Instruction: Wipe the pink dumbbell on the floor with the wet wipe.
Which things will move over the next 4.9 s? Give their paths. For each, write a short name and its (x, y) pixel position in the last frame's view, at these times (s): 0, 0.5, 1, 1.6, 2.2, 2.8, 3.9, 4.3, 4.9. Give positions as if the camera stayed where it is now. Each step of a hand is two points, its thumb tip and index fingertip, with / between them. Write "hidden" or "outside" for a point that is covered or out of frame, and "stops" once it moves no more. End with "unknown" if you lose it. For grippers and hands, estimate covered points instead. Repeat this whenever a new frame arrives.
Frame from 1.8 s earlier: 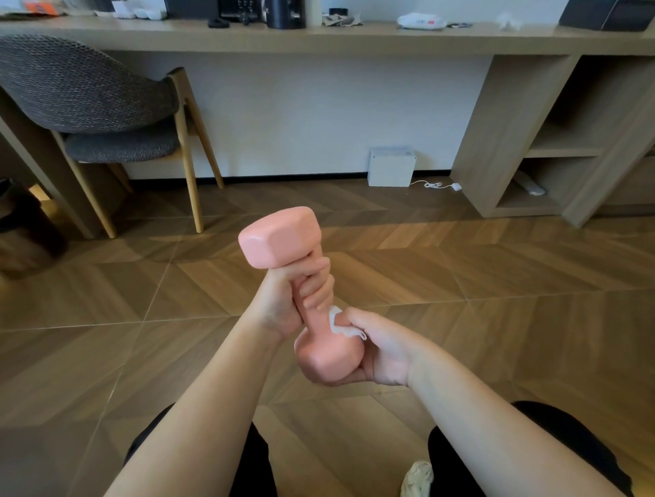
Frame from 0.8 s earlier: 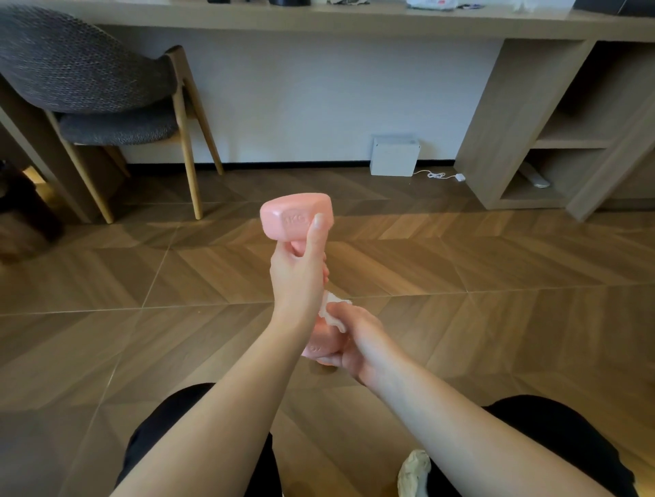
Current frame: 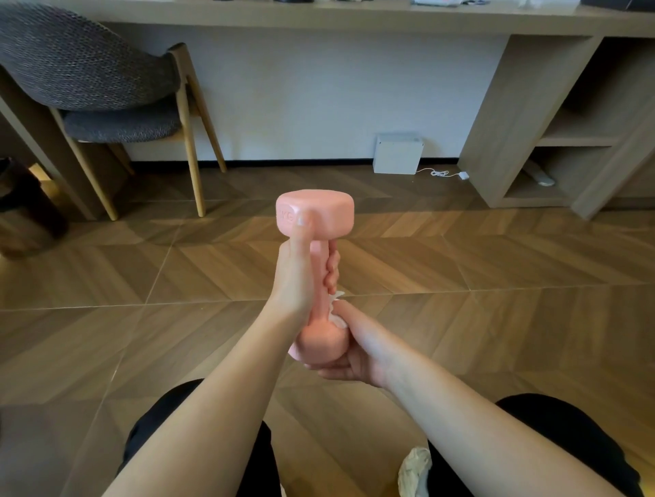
pink dumbbell: (318, 282) (322, 283) (321, 279) (320, 283) (323, 283) (335, 274) (328, 283) (337, 273) (325, 279)
white wet wipe: (337, 309) (338, 318) (346, 310) (341, 305) (349, 310) (352, 300) (352, 313) (360, 302) (350, 304)
left hand: (312, 213)/(337, 255) (314, 219)/(338, 264) (303, 206)/(337, 251) (281, 207)/(340, 253) (289, 208)/(349, 252) (319, 203)/(356, 253) (273, 206)/(340, 259) (304, 193)/(363, 243) (275, 194)/(355, 234)
right hand: (321, 310)/(305, 325) (317, 305)/(300, 324) (329, 309)/(321, 312) (323, 312)/(318, 315) (332, 317)/(320, 312) (334, 305)/(324, 309) (328, 302)/(320, 313) (348, 310)/(334, 304) (332, 309)/(322, 309)

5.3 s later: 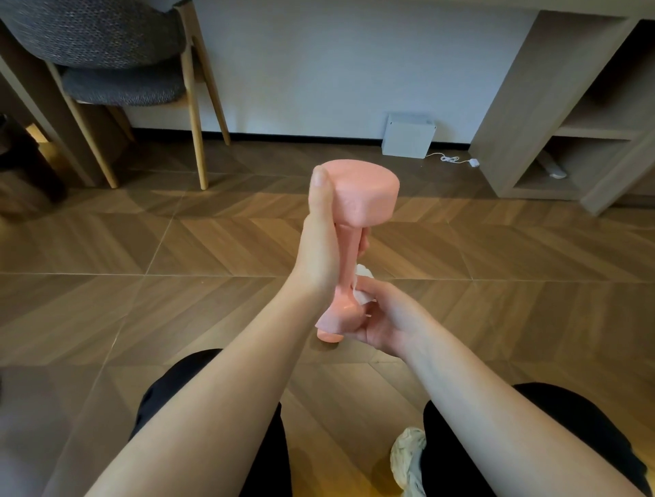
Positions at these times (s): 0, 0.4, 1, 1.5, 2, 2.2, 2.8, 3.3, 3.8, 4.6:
pink dumbbell: (347, 256) (337, 262) (343, 253) (348, 269) (337, 257) (334, 258) (349, 258) (337, 265) (329, 262) (315, 257)
white wet wipe: (362, 282) (353, 293) (356, 282) (359, 299) (356, 292) (353, 292) (364, 296) (359, 291) (350, 282) (340, 287)
left hand: (321, 172)/(374, 229) (296, 170)/(373, 213) (352, 183)/(362, 235) (352, 198)/(383, 253) (328, 182)/(365, 244) (317, 179)/(368, 238) (314, 171)/(385, 229) (297, 180)/(368, 225) (279, 175)/(357, 221) (253, 169)/(326, 224)
right hand: (342, 290)/(340, 289) (332, 284)/(323, 292) (340, 284)/(335, 293) (330, 290)/(332, 302) (347, 309)/(329, 299) (340, 298)/(329, 291) (346, 294)/(334, 287) (343, 291)/(347, 283) (353, 288)/(349, 302) (327, 336)/(332, 303)

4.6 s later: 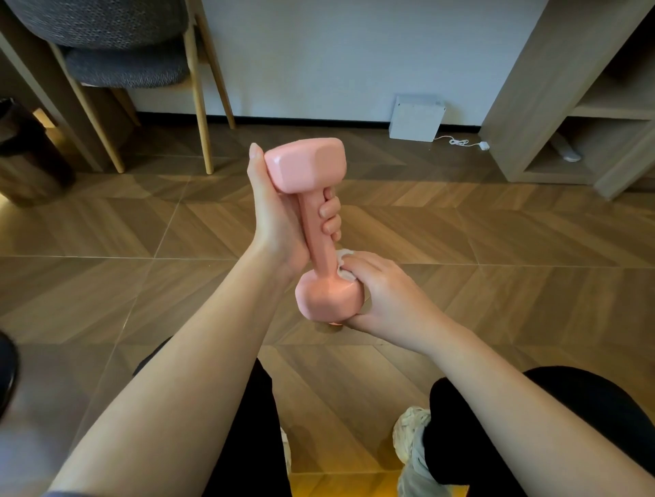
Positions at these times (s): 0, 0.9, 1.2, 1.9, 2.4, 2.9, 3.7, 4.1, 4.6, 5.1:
pink dumbbell: (319, 234) (326, 227) (317, 224) (322, 226) (316, 230) (321, 232) (343, 241) (358, 252) (370, 271) (429, 218)
white wet wipe: (345, 264) (355, 280) (351, 277) (350, 282) (353, 269) (335, 290) (348, 297) (373, 263) (375, 258) (453, 214)
left hand: (258, 143)/(331, 199) (281, 143)/(348, 189) (254, 145)/(333, 185) (282, 139)/(338, 181) (259, 156)/(325, 193) (296, 150)/(347, 195) (328, 162)/(369, 210) (342, 168)/(380, 204) (372, 197)/(391, 237) (383, 218)/(390, 256)
right hand: (332, 313)/(337, 280) (337, 307)/(349, 270) (326, 303)/(343, 266) (322, 304)/(348, 270) (317, 326)/(342, 274) (356, 269)/(342, 266) (351, 269)/(348, 267) (360, 251)/(351, 267) (373, 234)/(357, 243) (449, 194)/(435, 179)

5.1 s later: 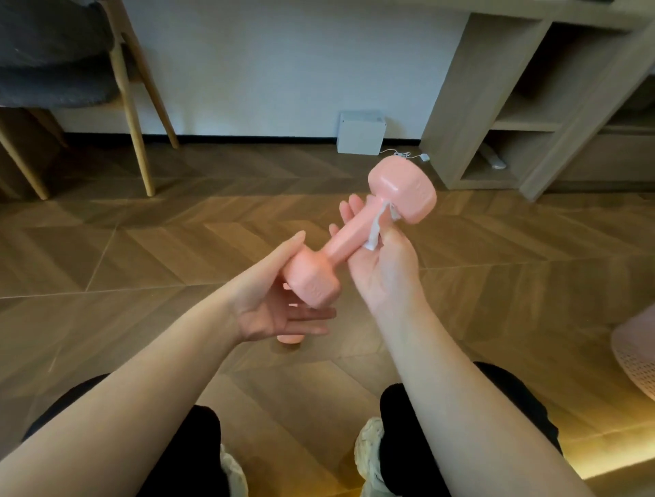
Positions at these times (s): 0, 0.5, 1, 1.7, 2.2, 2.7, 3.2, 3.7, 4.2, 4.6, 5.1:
pink dumbbell: (354, 234) (345, 242) (370, 235) (377, 234) (377, 237) (379, 236) (370, 235) (383, 243) (369, 241) (370, 241) (379, 245)
white wet wipe: (377, 227) (362, 233) (386, 235) (392, 234) (392, 235) (399, 235) (391, 233) (396, 244) (378, 241) (370, 234) (378, 234)
left hand: (307, 237)/(324, 273) (310, 251)/(312, 268) (341, 250)/(327, 245) (329, 228)/(332, 249) (325, 236)/(333, 254) (327, 235)/(333, 243) (329, 251)/(311, 222) (343, 279)/(332, 222) (327, 252)/(322, 224) (331, 253)/(324, 230) (347, 287)/(332, 220)
right hand: (370, 210)/(358, 196) (369, 219)/(358, 220) (390, 202)/(385, 194) (398, 203)/(394, 197) (398, 206)/(395, 201) (390, 223)/(392, 211) (391, 218)/(386, 203) (411, 213)/(398, 221) (393, 215)/(381, 217) (392, 216)/(369, 222) (394, 235)/(407, 236)

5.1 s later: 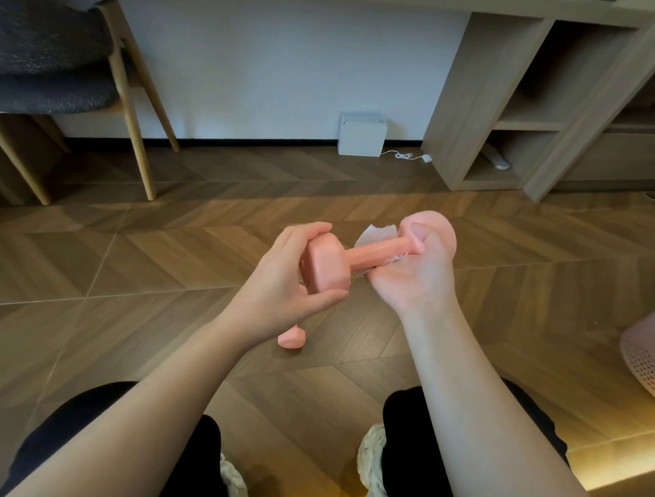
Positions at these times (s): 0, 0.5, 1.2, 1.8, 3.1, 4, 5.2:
white wet wipe: (377, 240) (383, 233) (389, 250) (383, 252) (380, 250) stops
left hand: (345, 296)/(329, 226) (351, 289)/(331, 225) (356, 279)/(326, 224) (352, 297)/(340, 234) (351, 278)/(329, 233) (341, 244)/(341, 272) (355, 286)/(334, 242)
right hand: (394, 241)/(407, 242) (402, 230)/(401, 221) (390, 254)/(387, 232) (405, 230)/(400, 238) (389, 233)/(391, 241) (383, 234)/(389, 244) (386, 231)/(385, 238)

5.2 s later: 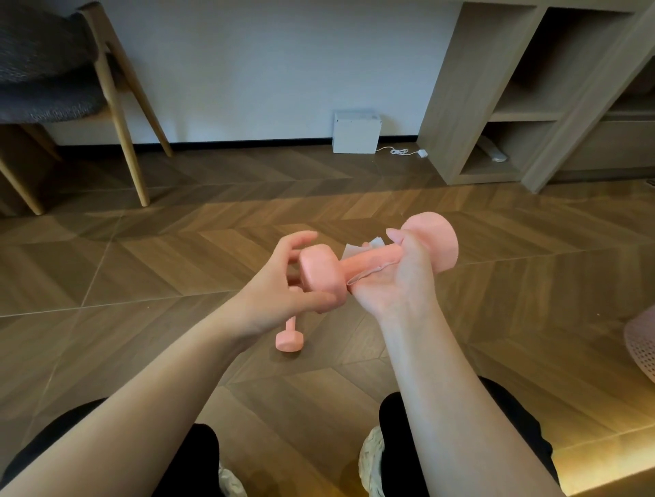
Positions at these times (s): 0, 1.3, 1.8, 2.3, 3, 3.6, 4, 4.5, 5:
pink dumbbell: (375, 260) (375, 262) (372, 253) (367, 245) (370, 243) (366, 255) (365, 255) (370, 255) (372, 258)
white wet wipe: (365, 253) (364, 253) (356, 248) (347, 243) (358, 236) (357, 247) (359, 246) (367, 243) (368, 246)
left hand: (342, 292)/(321, 245) (337, 288)/(320, 238) (337, 284)/(315, 238) (320, 253)/(309, 248) (321, 262)/(312, 235) (321, 260)/(329, 279) (329, 272)/(320, 257) (329, 269)/(299, 221) (329, 271)/(321, 254)

